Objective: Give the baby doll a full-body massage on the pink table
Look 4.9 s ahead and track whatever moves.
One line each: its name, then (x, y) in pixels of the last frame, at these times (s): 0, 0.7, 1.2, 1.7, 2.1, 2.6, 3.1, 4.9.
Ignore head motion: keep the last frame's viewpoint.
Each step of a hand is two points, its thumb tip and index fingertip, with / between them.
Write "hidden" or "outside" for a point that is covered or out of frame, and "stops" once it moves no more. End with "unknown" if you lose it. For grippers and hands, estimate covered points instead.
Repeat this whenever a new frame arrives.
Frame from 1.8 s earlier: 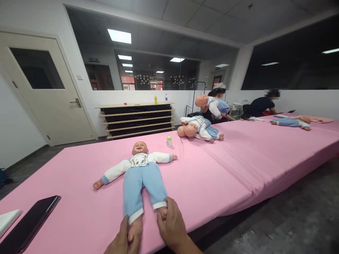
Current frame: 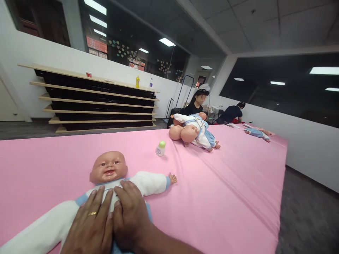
baby doll in blue and white elephant outfit: (109, 215) (105, 221) (104, 220) (104, 220) (104, 219) (105, 219) (106, 219) (106, 211)
left hand: (108, 221)/(116, 200) (104, 215)/(107, 192) (105, 214)/(108, 191) (102, 215)/(105, 193) (99, 216)/(102, 194) (100, 215)/(101, 193) (100, 215)/(99, 193) unknown
right hand: (119, 205)/(116, 189) (120, 204)/(119, 184) (119, 204)/(116, 186) (120, 204)/(115, 187) (117, 207)/(116, 185) (116, 208)/(112, 187) (115, 208)/(114, 185) (112, 212)/(114, 190)

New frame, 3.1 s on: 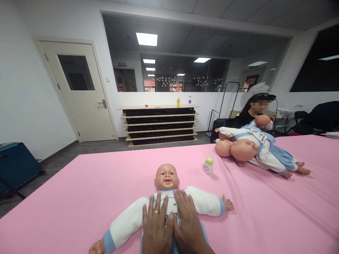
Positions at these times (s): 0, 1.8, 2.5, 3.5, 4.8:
baby doll in blue and white elephant outfit: (169, 220) (169, 213) (170, 226) stops
right hand: (175, 213)/(173, 192) (173, 215)/(173, 196) (176, 212)/(182, 187) (176, 207)/(177, 192) (187, 192)/(186, 196)

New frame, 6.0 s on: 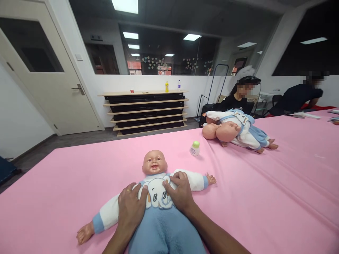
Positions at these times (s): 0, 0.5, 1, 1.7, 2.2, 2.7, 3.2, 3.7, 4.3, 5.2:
left hand: (145, 186)/(144, 183) (146, 188)/(146, 180) (147, 189)/(146, 177) (145, 191)/(144, 182) (148, 192)/(144, 180) (146, 190)/(141, 180) (148, 190)/(142, 181) (147, 191)/(141, 181) (140, 191)/(138, 179) (144, 191)/(144, 180)
right hand: (165, 181)/(167, 184) (165, 183)/(167, 182) (165, 182)/(168, 182) (166, 181)/(168, 181) (169, 179)/(168, 183) (171, 177)/(170, 184) (169, 180)/(169, 180) (167, 181)/(167, 175) (171, 180)/(167, 177) (167, 181)/(165, 175)

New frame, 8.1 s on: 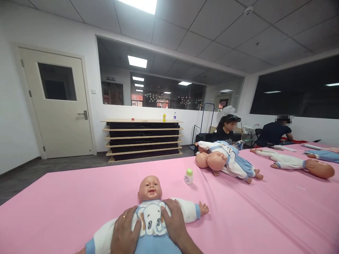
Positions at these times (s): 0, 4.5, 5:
baby doll in blue and white elephant outfit: (153, 230) (152, 244) (152, 240)

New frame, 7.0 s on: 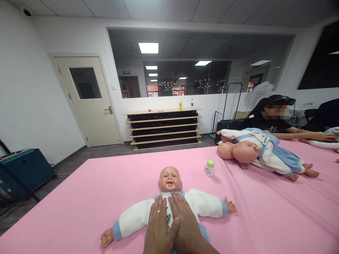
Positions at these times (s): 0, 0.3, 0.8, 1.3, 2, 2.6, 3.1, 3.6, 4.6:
baby doll in blue and white elephant outfit: (171, 220) (172, 221) (172, 217) (172, 219) (172, 221) (172, 221) (173, 229) stops
left hand: (174, 219)/(166, 197) (172, 218)/(166, 198) (168, 216)/(165, 198) (167, 217)/(163, 197) (167, 217)/(165, 197) (168, 215)/(164, 196) stops
right hand: (169, 217)/(168, 198) (171, 216)/(174, 195) stops

